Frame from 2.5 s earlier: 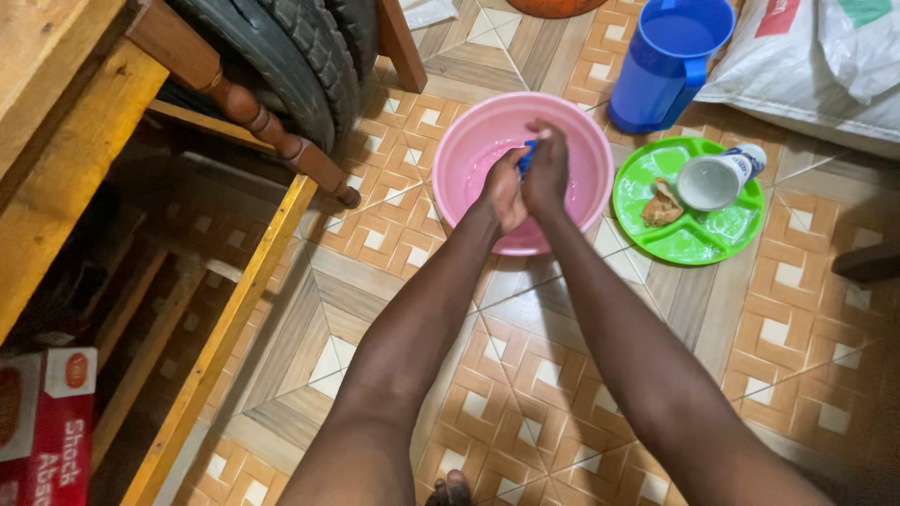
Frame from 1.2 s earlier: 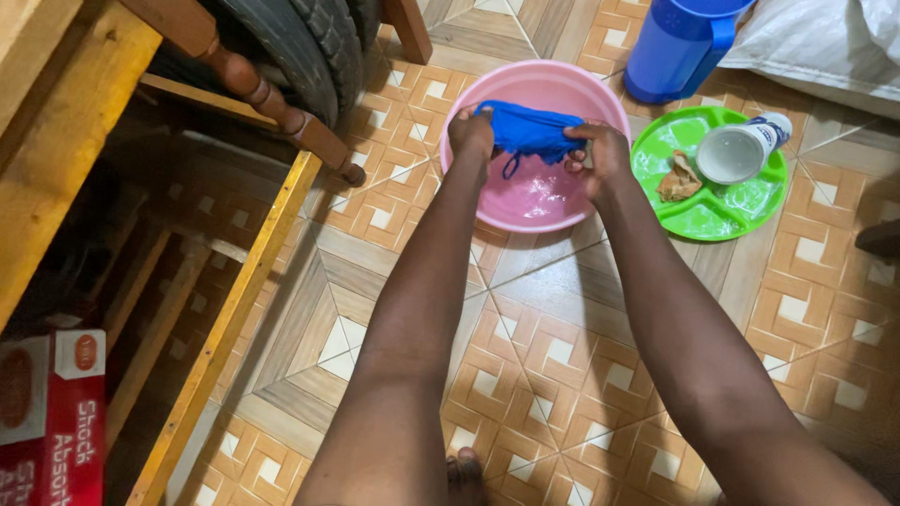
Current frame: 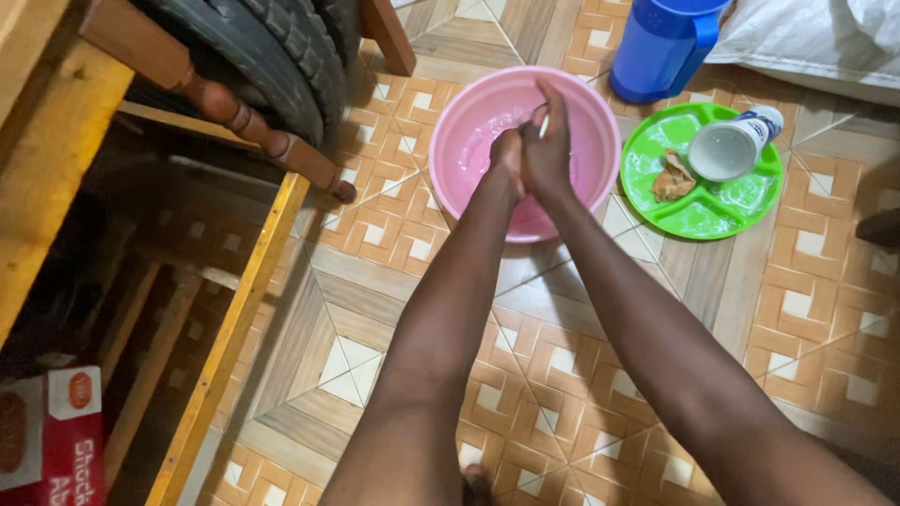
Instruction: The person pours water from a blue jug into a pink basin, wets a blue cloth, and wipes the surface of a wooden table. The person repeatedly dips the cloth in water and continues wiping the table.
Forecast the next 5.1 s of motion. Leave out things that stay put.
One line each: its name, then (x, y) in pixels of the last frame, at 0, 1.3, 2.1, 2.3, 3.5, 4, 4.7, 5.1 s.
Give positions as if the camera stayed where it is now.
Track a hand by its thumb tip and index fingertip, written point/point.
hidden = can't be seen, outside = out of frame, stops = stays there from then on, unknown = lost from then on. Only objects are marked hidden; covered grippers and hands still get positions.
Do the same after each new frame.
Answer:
blue cloth: hidden (540, 150) (549, 143) (552, 140) (541, 100) (540, 112) (542, 110) (563, 137)
white soap bar: hidden hidden hidden hidden (550, 113) hidden hidden (582, 154)
left hand: (526, 124)/(539, 130) (529, 114)/(569, 115) (531, 107)/(553, 107) (548, 132)/(548, 118) (528, 119)/(554, 111) (515, 107)/(545, 106) (539, 112)/(571, 113) (561, 135)/(563, 121)
right hand: (527, 120)/(536, 86) (548, 108)/(556, 100) (543, 120)/(535, 109) (568, 116)/(553, 119) (536, 105)/(543, 84) (525, 121)/(529, 92) (571, 99)/(563, 96) (589, 115)/(579, 115)

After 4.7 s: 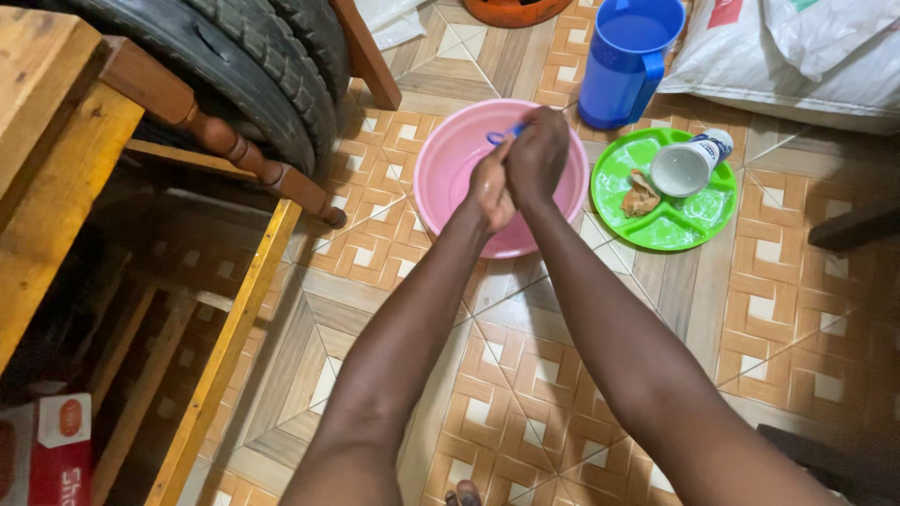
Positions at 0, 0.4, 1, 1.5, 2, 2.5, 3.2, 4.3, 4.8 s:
blue cloth: (509, 135) (532, 160) (561, 164) (507, 135) (514, 138) (521, 142) (521, 165) hidden (520, 153)
white soap bar: hidden (552, 177) (532, 136) (515, 149) (526, 160) (535, 171) (551, 192) (540, 137) (546, 130)
left hand: (506, 137)/(535, 138) (529, 158)/(530, 146) (522, 151)/(541, 152) (495, 143)/(521, 145) (497, 137)/(518, 137) (519, 123)/(522, 116) (496, 126)/(505, 134) (518, 149)/(531, 148) (524, 155)/(528, 138)
right hand: (533, 125)/(527, 122) (555, 141)/(546, 141) (517, 132)/(523, 126) (499, 138)/(507, 118) (508, 143)/(494, 130) (534, 134)/(525, 139) (520, 153)/(530, 152) (525, 134)/(534, 124) (535, 119)/(545, 122)

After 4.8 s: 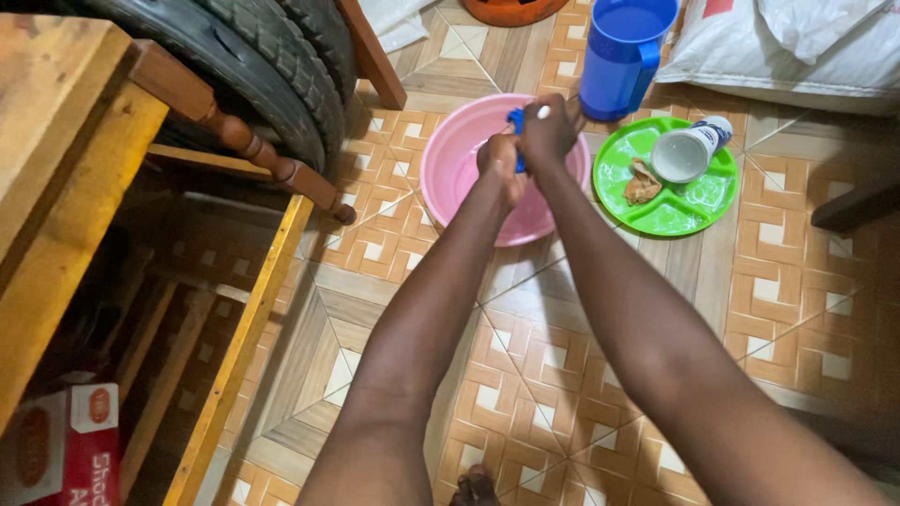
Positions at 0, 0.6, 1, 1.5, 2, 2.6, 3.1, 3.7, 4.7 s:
blue cloth: (517, 138) (554, 126) (575, 128) (590, 126) (595, 130) (553, 111) (517, 172) (510, 182) (506, 206)
white soap bar: (543, 112) (588, 122) (589, 149) (607, 153) (603, 146) (598, 160) (595, 172) stops
pink plastic basin: (506, 170) (506, 170) (506, 170) (506, 170) (506, 170) (506, 170) (506, 170) (506, 170) (497, 192)
left hand: (522, 139)/(525, 122) (548, 123)/(551, 130) (570, 113)/(581, 116) (593, 138)/(593, 139) (595, 132)/(598, 132) (540, 96)/(546, 104) (497, 163)/(496, 168) (493, 169)/(494, 174) (506, 205)/(500, 194)
right hand: (531, 102)/(541, 105) (580, 118)/(574, 122) (599, 129)/(600, 122) (611, 160)/(620, 132) (612, 162)/(617, 144) (600, 90)/(575, 106) (531, 166)/(530, 149) (525, 175)/(521, 170) (533, 210)/(539, 201)

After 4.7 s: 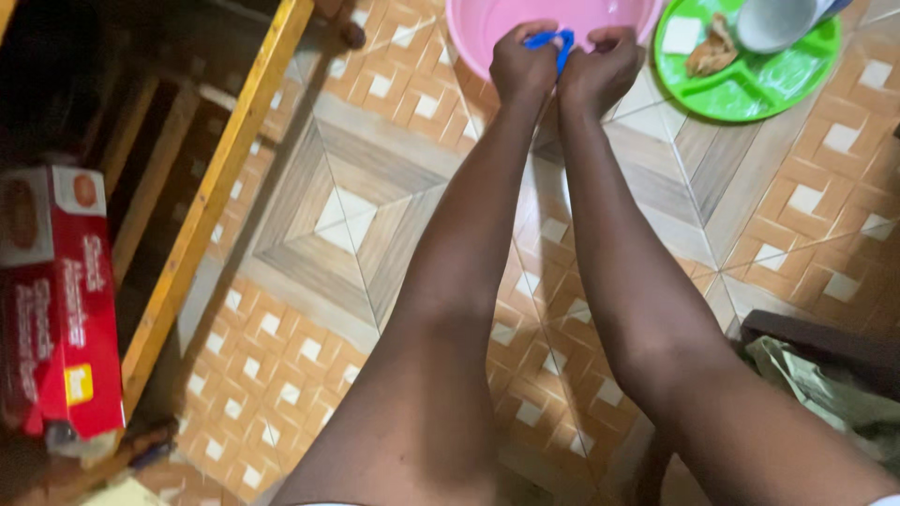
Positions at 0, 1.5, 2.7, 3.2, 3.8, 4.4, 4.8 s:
blue cloth: (554, 45) (482, 106) (374, 203) (351, 223) (308, 229) (270, 222) (192, 206)
pink plastic basin: (551, 11) (453, 57) (321, 193) (287, 214) (273, 230) (261, 253) (261, 253)
left hand: (555, 43)/(550, 28) (479, 111)/(475, 97) (367, 206)/(360, 199) (335, 223)/(339, 216) (296, 226)/(290, 226) (259, 231)/(256, 230) (142, 211)/(188, 200)
right hand: (585, 56)/(596, 43) (511, 117)/(531, 122) (388, 211)/(404, 216) (362, 218)/(373, 219) (336, 214)/(349, 197) (280, 215)/(277, 210) (172, 192)/(178, 191)

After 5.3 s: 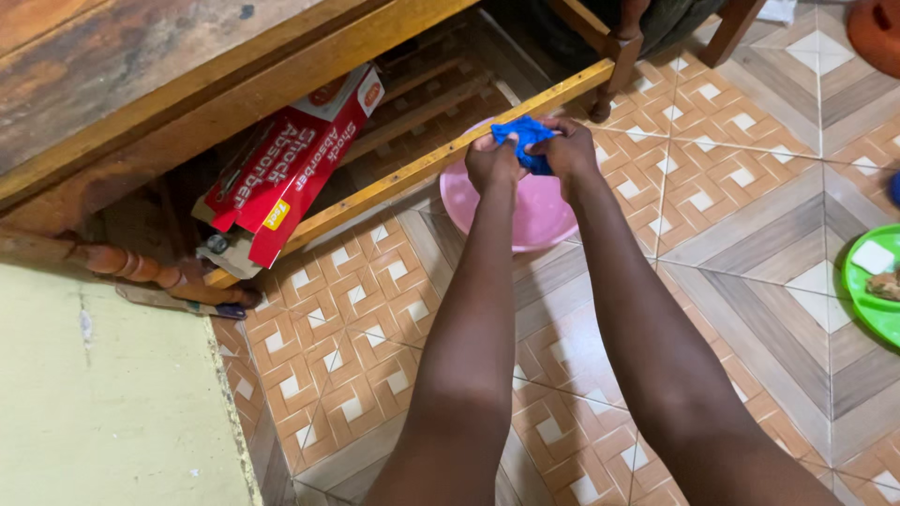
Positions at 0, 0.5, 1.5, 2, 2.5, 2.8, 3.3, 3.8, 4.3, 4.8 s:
blue cloth: (526, 142) (526, 213) (550, 136) (578, 33) outside outside outside outside outside outside
left hand: (515, 137)/(505, 135) (511, 193)/(508, 202) (534, 128)/(527, 140) outside outside outside outside outside outside outside
right hand: (532, 148)/(534, 125) (529, 198)/(523, 197) (554, 132)/(553, 107) outside outside outside outside outside outside outside

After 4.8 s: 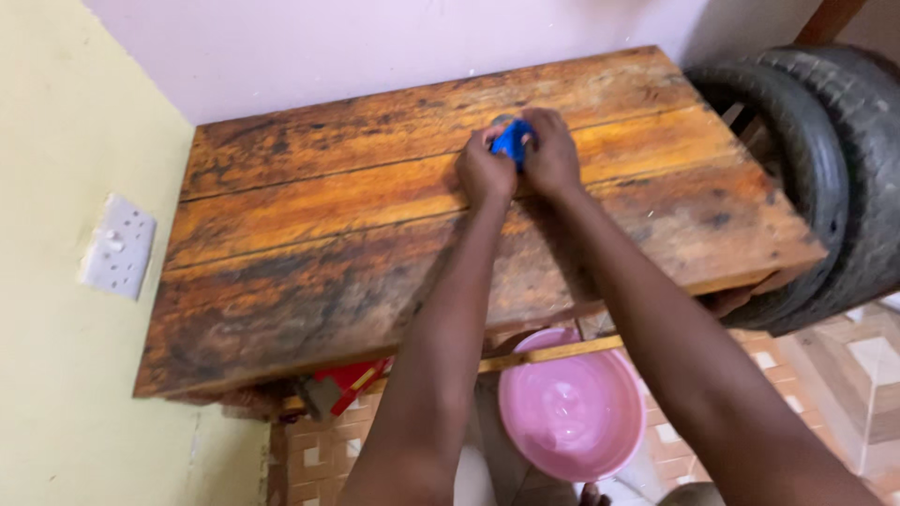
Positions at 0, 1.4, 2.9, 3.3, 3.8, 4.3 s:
blue cloth: (512, 142) (554, 163) (661, 207) (696, 181) (718, 203) (714, 193)
left hand: (506, 141)/(499, 129) (523, 178)/(533, 146) (649, 225)/(658, 194) (685, 204)/(673, 172) (682, 225)/(665, 193) (682, 221)/(647, 193)
right hand: (528, 136)/(524, 113) (545, 188)/(531, 164) (672, 220)/(676, 192) (685, 195)/(677, 168) (689, 227)/(681, 204) (699, 206)/(698, 179)

